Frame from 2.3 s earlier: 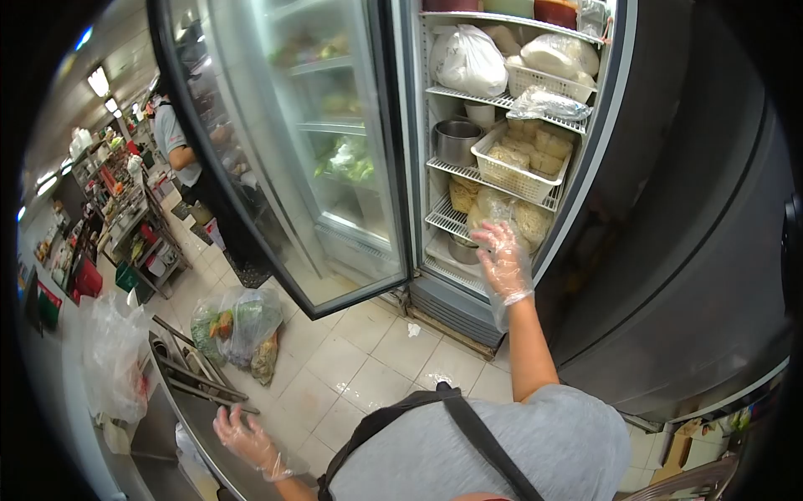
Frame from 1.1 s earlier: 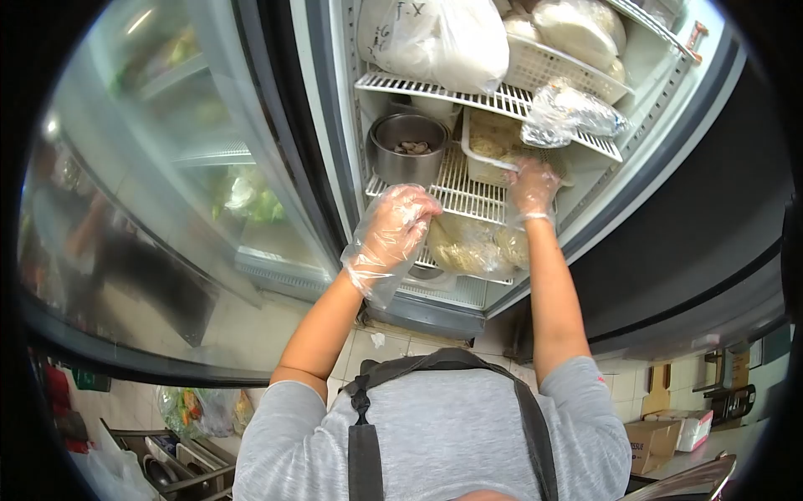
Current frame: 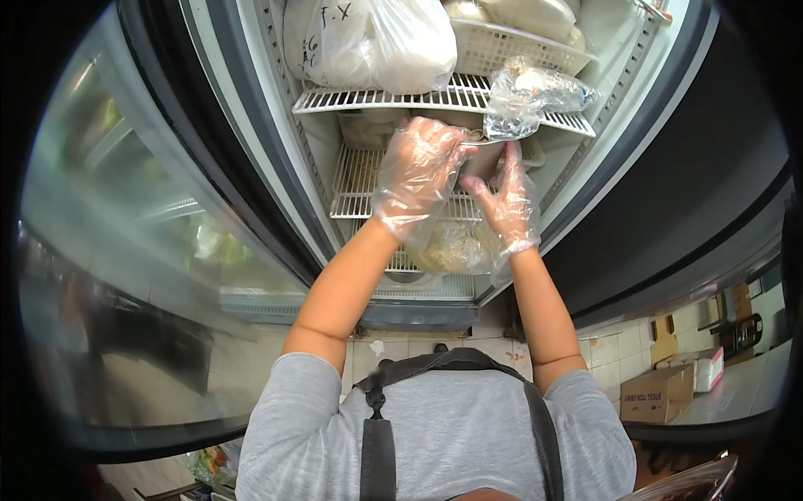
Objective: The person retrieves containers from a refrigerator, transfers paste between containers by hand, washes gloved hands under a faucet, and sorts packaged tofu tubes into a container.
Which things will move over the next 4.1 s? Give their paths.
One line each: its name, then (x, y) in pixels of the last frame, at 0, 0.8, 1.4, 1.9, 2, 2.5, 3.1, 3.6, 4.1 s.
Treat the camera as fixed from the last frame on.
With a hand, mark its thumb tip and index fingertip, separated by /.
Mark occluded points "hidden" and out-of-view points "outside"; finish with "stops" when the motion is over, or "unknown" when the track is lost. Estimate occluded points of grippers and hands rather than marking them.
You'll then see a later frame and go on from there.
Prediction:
round metal pot: (479, 160) (486, 140) (489, 130) stops
white paper cup: hidden (392, 134) (411, 183) (481, 196) (494, 199) (527, 215) (493, 237) (432, 251) (407, 233)
small clear cup lid: hidden hidden (410, 180) (482, 182) (496, 185) (530, 203) (493, 235) (430, 249) (412, 244)
clear rectangular bin of tofu tubes: (371, 129) (371, 129) (371, 129) (371, 129) (365, 129) (368, 174) (391, 165) stops
large translucent round tub: hidden hidden hidden hidden hidden hidden (381, 124) (379, 127) (322, 213)
large clear tub lid: hidden hidden hidden hidden hidden hidden (381, 122) (379, 124) (316, 207)
left hand: (468, 151)/(463, 144) (378, 105)/(366, 95) (402, 222)/(407, 221) (415, 175)/(410, 155) (400, 136)/(393, 121) (387, 146)/(370, 140) (349, 95)/(340, 85) (326, 99)/(331, 97) (272, 267)/(278, 258)
right hand: (463, 182)/(511, 141) (506, 123)/(513, 109) (453, 183)/(439, 167) (509, 186)/(467, 175) (520, 190)/(480, 180) (557, 211)/(521, 194) (515, 222)/(475, 216) (460, 217)/(424, 221) (419, 181)/(378, 194)

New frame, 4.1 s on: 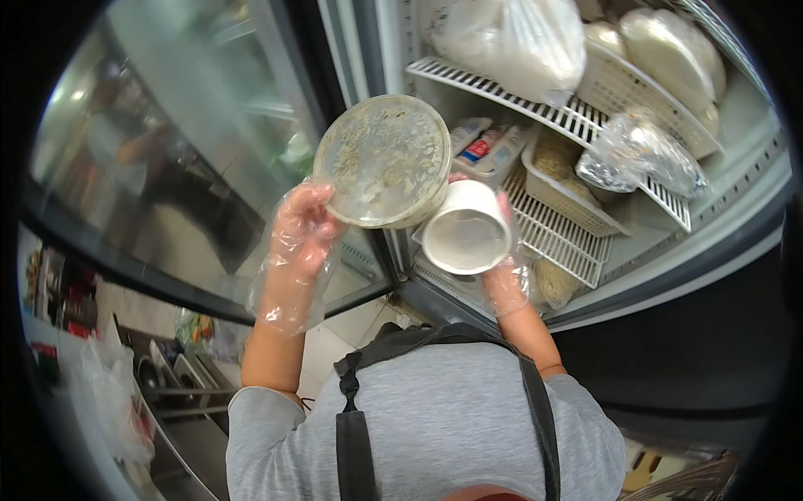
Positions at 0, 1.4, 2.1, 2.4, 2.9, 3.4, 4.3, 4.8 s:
white paper cup: (467, 229) (236, 488) outside outside outside outside stops
small clear cup lid: (467, 242) (232, 469) outside outside outside stops
large translucent round tub: (386, 168) outside outside outside outside outside outside outside
large clear tub lid: (383, 160) outside outside outside outside outside outside outside
left hand: (319, 193)/(329, 187) outside outside outside outside outside outside outside
right hand: (501, 187)/(458, 180) (224, 481)/(232, 487) outside outside outside outside outside outside

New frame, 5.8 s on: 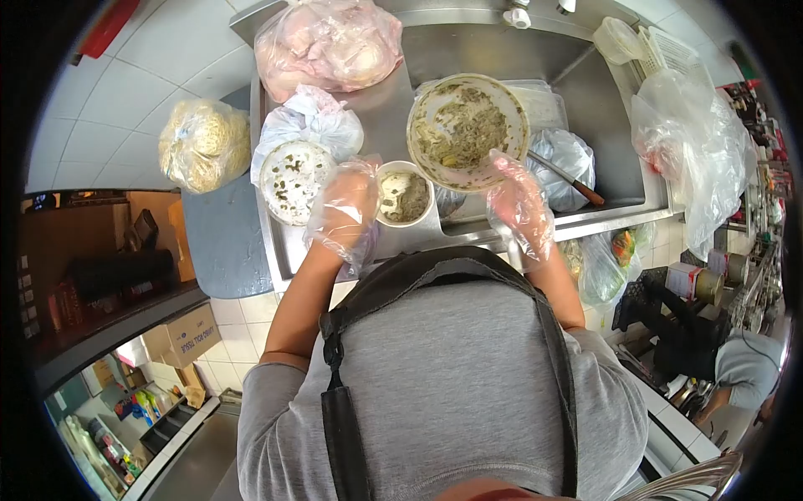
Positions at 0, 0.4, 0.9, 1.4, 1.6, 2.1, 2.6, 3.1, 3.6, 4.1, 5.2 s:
white paper cup: (403, 195) (392, 194) (376, 192) stops
large translucent round tub: (467, 132) (449, 144) (441, 139) (437, 149) (441, 146) (437, 149) (434, 156) (445, 140) (433, 138) (431, 145) (414, 146)
green-brown paste: (472, 133) (470, 147) (475, 137) (486, 157) (480, 145) (486, 150) (476, 145) (466, 140) (457, 166) (440, 177) (448, 129)
left hand: (372, 182)/(377, 168) (435, 146)/(421, 115) (460, 134)/(444, 98) (480, 144)/(477, 126) (478, 144)/(468, 123) (489, 159)/(485, 130) (472, 179)/(472, 158) (444, 155)/(440, 113) (435, 156)/(429, 148) (436, 160)/(435, 147) (457, 146)/(438, 111)
right hand: (506, 174)/(492, 151) (467, 193)/(513, 130) (464, 212)/(497, 121) (454, 214)/(492, 116) (466, 203)/(487, 126) (468, 210)/(484, 120) (473, 199)/(479, 138) (473, 188)/(486, 129) (455, 197)/(482, 122) (435, 204)/(481, 136) (449, 190)/(445, 179)

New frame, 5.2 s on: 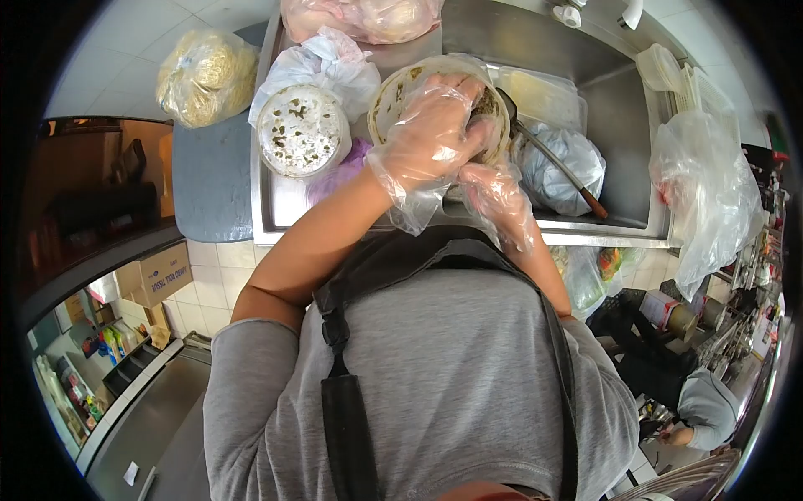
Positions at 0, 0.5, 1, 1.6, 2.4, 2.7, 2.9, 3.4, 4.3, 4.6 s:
large translucent round tub: (439, 115) (435, 106) (435, 111) (443, 98) (430, 91) (438, 93) (437, 95) (435, 87) (487, 82) (486, 77)
green-brown paste: (483, 106) (480, 103) (478, 99) (481, 100) (481, 118) (473, 115) (469, 114) (460, 110) (433, 159) hidden
left hand: (488, 127)/(477, 84) (481, 124)/(490, 87) (461, 139)/(470, 116) (476, 124)/(465, 75) (469, 135)/(470, 117) (472, 137)/(490, 110) (468, 137)/(483, 115) (449, 118)/(448, 105) (407, 160)/(406, 158) (464, 120)/(476, 97)
right hand: (469, 171)/(468, 158) (467, 142)/(467, 119) (467, 171)/(460, 159) (466, 154)/(499, 95) (456, 146)/(499, 74) (467, 142)/(493, 76) (471, 138)/(497, 71) (476, 125)/(498, 64) (501, 120)/(510, 93) (498, 134)/(485, 112)

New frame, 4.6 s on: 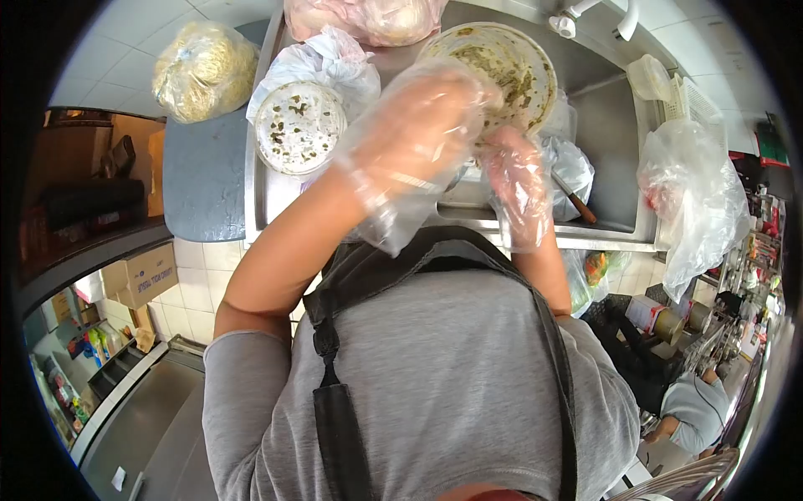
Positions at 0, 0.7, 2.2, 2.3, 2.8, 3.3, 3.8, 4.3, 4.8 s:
large translucent round tub: (489, 81) (467, 88) (468, 90) (467, 87) (457, 96) (463, 90) (455, 97) (523, 87) (546, 85)
green-brown paste: hidden hidden hidden hidden hidden hidden hidden (423, 165) (407, 162)
left hand: (470, 120)/(482, 99) (487, 128)/(504, 108) (475, 114)/(481, 76) (471, 119)/(477, 80) (494, 104)/(505, 89) (494, 103)/(485, 98) (448, 109)/(458, 90) (413, 150)/(418, 143) (362, 121)/(360, 108)
right hand: (499, 136)/(487, 114) (488, 136)/(494, 101) (478, 138)/(478, 115) (476, 137)/(498, 102) (461, 141)/(460, 120) (475, 134)/(482, 104) (470, 126)/(526, 84) (522, 119)/(570, 96) (548, 119)/(546, 105)

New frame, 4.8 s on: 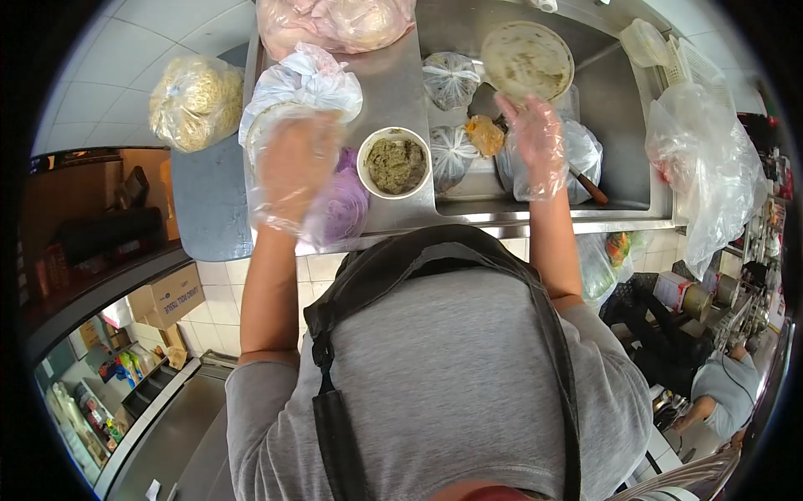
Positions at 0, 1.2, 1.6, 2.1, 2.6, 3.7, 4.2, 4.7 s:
white paper cup: (394, 164) (394, 164) (394, 164) (394, 163) (397, 164) (401, 164) (517, 282) outside
small clear cup lid: (340, 210) (340, 210) (348, 214) (333, 187) (382, 159) (402, 163) (514, 251) outside
large translucent round tub: (527, 65) (551, 85) (551, 85) (551, 85) (551, 85) (551, 85) hidden hidden
large clear tub lid: (284, 140) (580, 40) hidden hidden hidden hidden hidden hidden
left hand: (338, 134)/(335, 122) (283, 172)/(279, 162) (317, 203)/(312, 196) (328, 170)/(302, 153) (381, 176)/(377, 156) (406, 156)/(408, 131) (488, 176)/(515, 166) (531, 375)/(536, 365)
right hand: (535, 101)/(531, 86) (598, 68)/(581, 58) (487, 112)/(481, 112) (426, 128)/(418, 122) (435, 117)/(416, 116) (424, 142)/(421, 132) (522, 342)/(545, 287) outside

